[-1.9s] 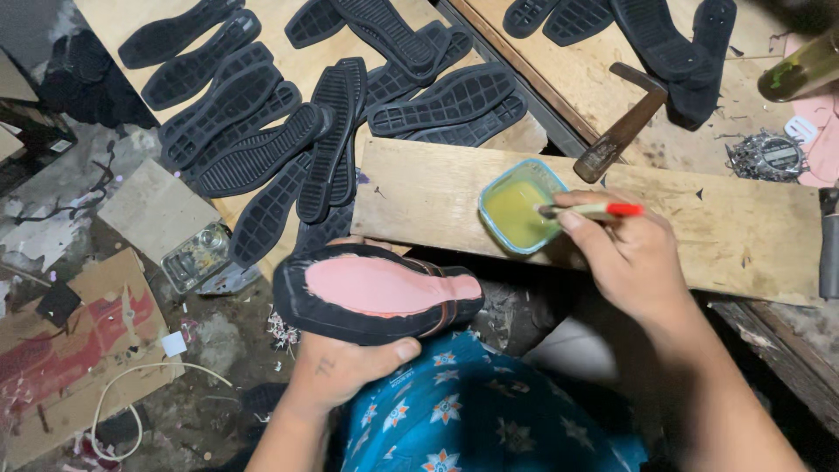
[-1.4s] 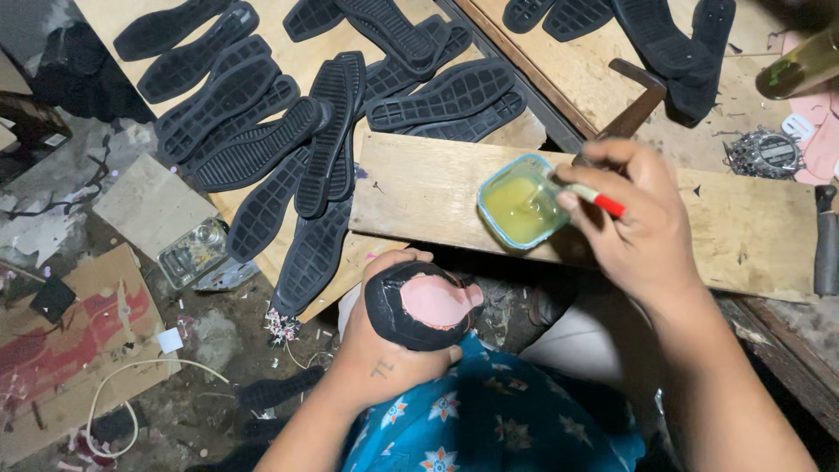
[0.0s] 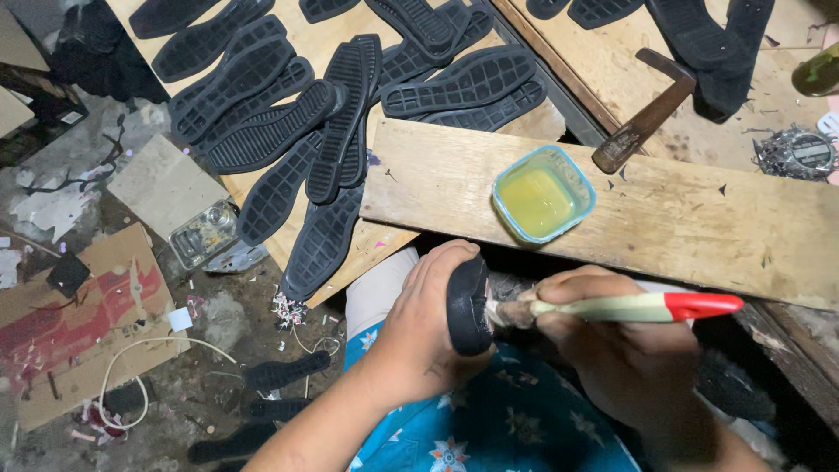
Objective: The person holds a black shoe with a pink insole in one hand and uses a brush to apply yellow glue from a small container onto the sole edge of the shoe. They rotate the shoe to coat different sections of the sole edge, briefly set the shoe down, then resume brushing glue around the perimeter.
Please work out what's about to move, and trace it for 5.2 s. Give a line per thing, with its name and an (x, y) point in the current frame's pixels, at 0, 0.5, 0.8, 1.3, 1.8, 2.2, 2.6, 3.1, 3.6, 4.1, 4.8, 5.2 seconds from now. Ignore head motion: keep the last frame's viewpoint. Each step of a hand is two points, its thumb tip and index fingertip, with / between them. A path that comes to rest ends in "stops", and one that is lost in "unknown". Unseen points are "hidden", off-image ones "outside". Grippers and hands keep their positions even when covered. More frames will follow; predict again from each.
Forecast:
black shoe with pink insole and brown-trimmed strap: (471, 305) (471, 306) (469, 303) (465, 296) (466, 294) (463, 291) (461, 288) (462, 284) (461, 283) (459, 281) (465, 293) (462, 288)
glue brush with cream and red handle: (611, 308) (594, 306) (587, 323) (583, 339) (570, 343) (565, 345) (567, 347) (571, 337) (564, 343) (556, 350) (581, 352) (560, 356)
left hand: (485, 344)/(469, 249) (480, 341)/(468, 251) (480, 335)/(466, 249) (486, 338)/(462, 243) (488, 336)/(463, 240) (488, 337)/(463, 242) (491, 336)/(463, 244) (494, 341)/(466, 248) (499, 335)/(467, 253) (504, 334)/(468, 254) (483, 348)/(476, 248) (482, 344)/(464, 239)
right hand: (551, 318)/(553, 296) (539, 320)/(541, 295) (526, 330)/(533, 299) (521, 337)/(530, 306) (514, 330)/(519, 300) (512, 335)/(514, 304) (515, 341)/(517, 306) (516, 325)/(521, 296) (513, 331)/(516, 304) (509, 342)/(510, 313) (528, 336)/(533, 307) (511, 348)/(515, 316)

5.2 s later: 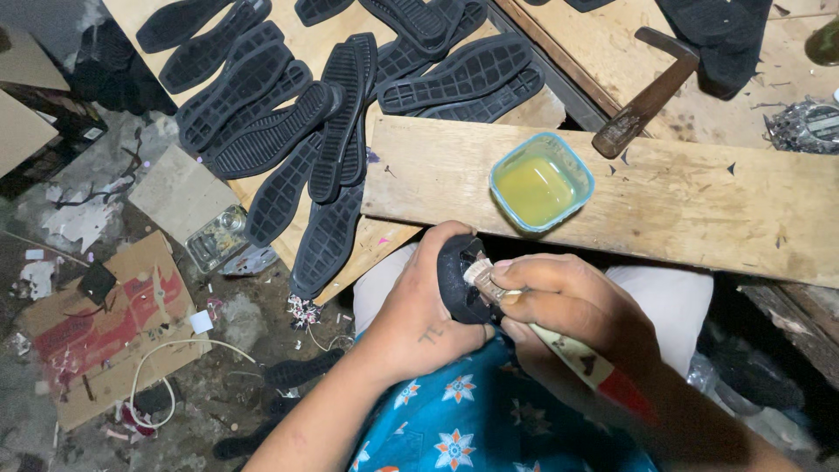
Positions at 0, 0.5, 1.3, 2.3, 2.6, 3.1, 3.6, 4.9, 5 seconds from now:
black shoe with pink insole and brown-trimmed strap: (464, 281) (464, 280) (461, 277) (462, 270) (481, 275) (476, 274) (473, 275) (469, 248) (475, 243)
glue brush with cream and red handle: (560, 344) (559, 347) (562, 338) (645, 204) (648, 265) (622, 268) (616, 282) (623, 276) (641, 255)
left hand: (486, 336)/(464, 231) (488, 335)/(464, 231) (487, 334)/(461, 230) (475, 341)/(455, 200) (497, 345)/(477, 201) (495, 344)/(469, 207) (493, 345)/(473, 204) (487, 295)/(433, 146) (489, 285)/(436, 135)
right hand: (511, 338)/(512, 305) (510, 343)/(511, 311) (521, 323)/(522, 298) (611, 217)/(607, 202) (585, 272)/(595, 244) (565, 272)/(565, 250) (555, 283)/(561, 257) (555, 264)/(566, 236) (568, 241)/(581, 212)

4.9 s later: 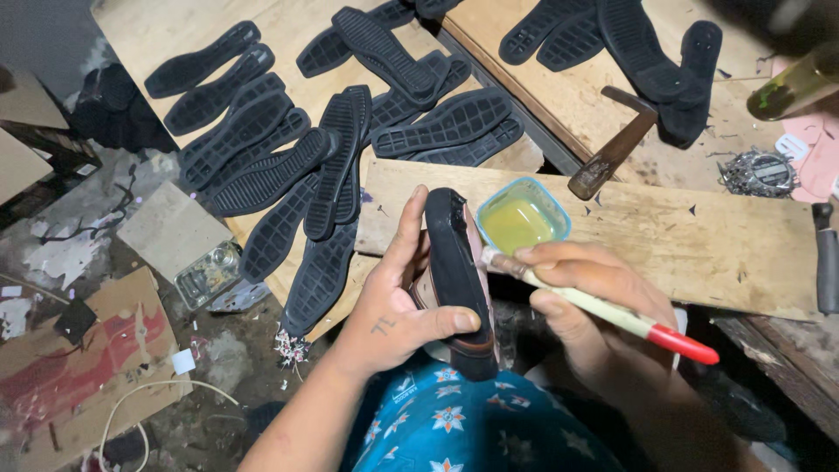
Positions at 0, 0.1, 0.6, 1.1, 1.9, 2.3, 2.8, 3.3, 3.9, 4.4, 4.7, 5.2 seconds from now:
black shoe with pink insole and brown-trimmed strap: (458, 282) (463, 278) (465, 276) (463, 276) (462, 269) (460, 268) (454, 272) (413, 302) (421, 285) (461, 296) stops
glue brush with cream and red handle: (599, 308) (613, 288) (585, 272) (580, 275) (574, 285) (574, 295) (576, 298) (531, 211) (615, 238) (607, 244) (628, 211) (605, 238)
left hand: (476, 327)/(423, 188) (477, 318)/(427, 178) (485, 315)/(439, 181) (479, 308)/(430, 176) (466, 292)/(408, 168) (462, 281)/(401, 162) (424, 255)/(395, 166) (339, 276)/(406, 238) (384, 294)/(406, 235) (441, 317)/(443, 242) (445, 330)/(448, 247) (446, 326)/(443, 246)
right hand: (538, 297)/(546, 271) (548, 276)/(558, 249) (529, 255)/(542, 229) (526, 259)/(535, 238) (526, 278)/(530, 254) (525, 287)/(526, 264) (533, 288)/(532, 270) (518, 221)/(530, 205) (589, 235)/(575, 236) (561, 239)/(559, 224) (581, 215)/(582, 197) (560, 240)/(562, 217)

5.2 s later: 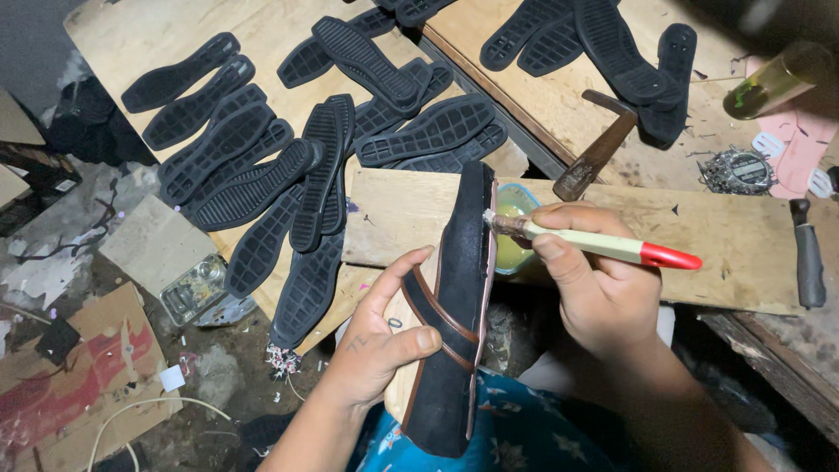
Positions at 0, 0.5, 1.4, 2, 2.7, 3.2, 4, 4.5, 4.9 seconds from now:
black shoe with pink insole and brown-trimmed strap: (450, 308) (447, 305) (441, 302) (440, 297) (438, 296) (438, 295) (438, 293) (434, 292) (415, 288)
glue brush with cream and red handle: (591, 241) (580, 255) (561, 274) (555, 292) (565, 320) (567, 326) (555, 343) (556, 348) (530, 210)
left hand: (437, 336)/(431, 254) (433, 323)/(427, 252) (426, 309)/(421, 249) (423, 304)/(419, 246) (419, 304)/(418, 243) (416, 302)/(420, 244) (413, 290)/(423, 243) (403, 290)/(419, 249) (368, 291)/(409, 258)
right hand: (547, 244)/(548, 222) (535, 256)/(533, 237) (518, 274)/(517, 254) (511, 291)/(515, 269) (518, 319)/(520, 294) (516, 324)/(518, 299) (506, 339)/(510, 310) (514, 342)/(515, 317) (510, 225)/(528, 206)

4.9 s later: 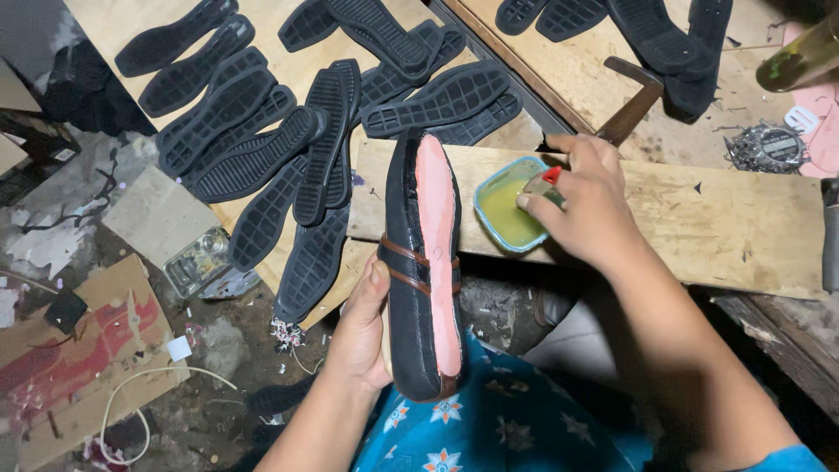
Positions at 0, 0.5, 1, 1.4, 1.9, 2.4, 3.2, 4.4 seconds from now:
black shoe with pink insole and brown-trimmed strap: (422, 265) (436, 270) (449, 270) (452, 270) (450, 268) (447, 262) (451, 264) (444, 256)
glue brush with cream and red handle: (543, 186) (596, 224) (569, 285) (578, 272) (566, 302) (550, 351) (579, 317) (584, 308)
left hand: (373, 267)/(416, 234) (400, 270)/(425, 234) (423, 274)/(429, 231) (429, 278)/(429, 230) (424, 267)/(427, 234) (419, 261)/(420, 229) (427, 268)/(422, 228) (431, 275)/(406, 220)
right hand: (521, 202)/(541, 182) (564, 245)/(553, 235) (529, 295)/(525, 276) (529, 284)/(528, 260) (516, 306)/(522, 282) (504, 339)/(513, 309) (524, 316)/(532, 289) (530, 312)/(533, 289)

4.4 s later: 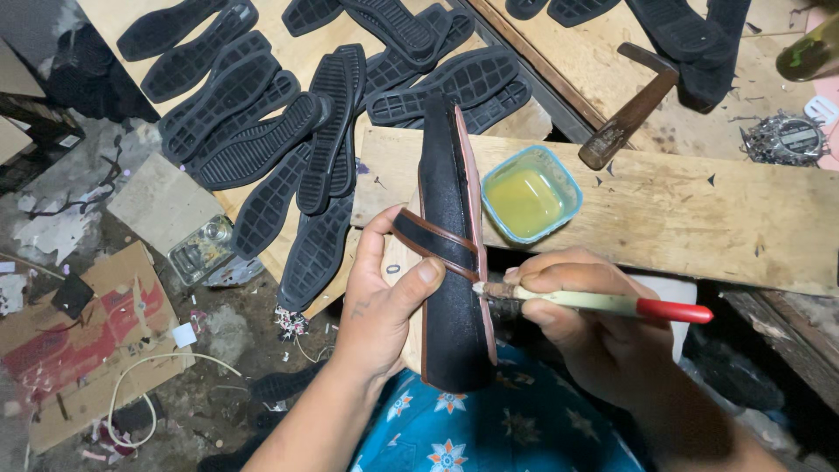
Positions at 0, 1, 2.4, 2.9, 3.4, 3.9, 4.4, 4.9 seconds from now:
black shoe with pink insole and brown-trimmed strap: (448, 246) (443, 247) (443, 240) (439, 235) (437, 233) (438, 245) (424, 252) (408, 259)
glue brush with cream and red handle: (591, 302) (521, 350) (550, 345) (545, 346) (548, 360) (596, 347) (565, 340) (565, 189)
left hand: (435, 266)/(410, 210) (422, 251)/(410, 215) (426, 250)/(407, 209) (424, 249)/(404, 207) (419, 246)/(404, 207) (403, 252)/(424, 206) (369, 256)/(429, 237) (365, 255)/(409, 255)
right hand: (535, 305)/(539, 282) (491, 334)/(491, 309) (507, 326)/(518, 303) (500, 338)/(513, 308) (510, 344)/(507, 314) (535, 354)/(537, 324) (523, 331)/(532, 303) (549, 201)/(552, 189)

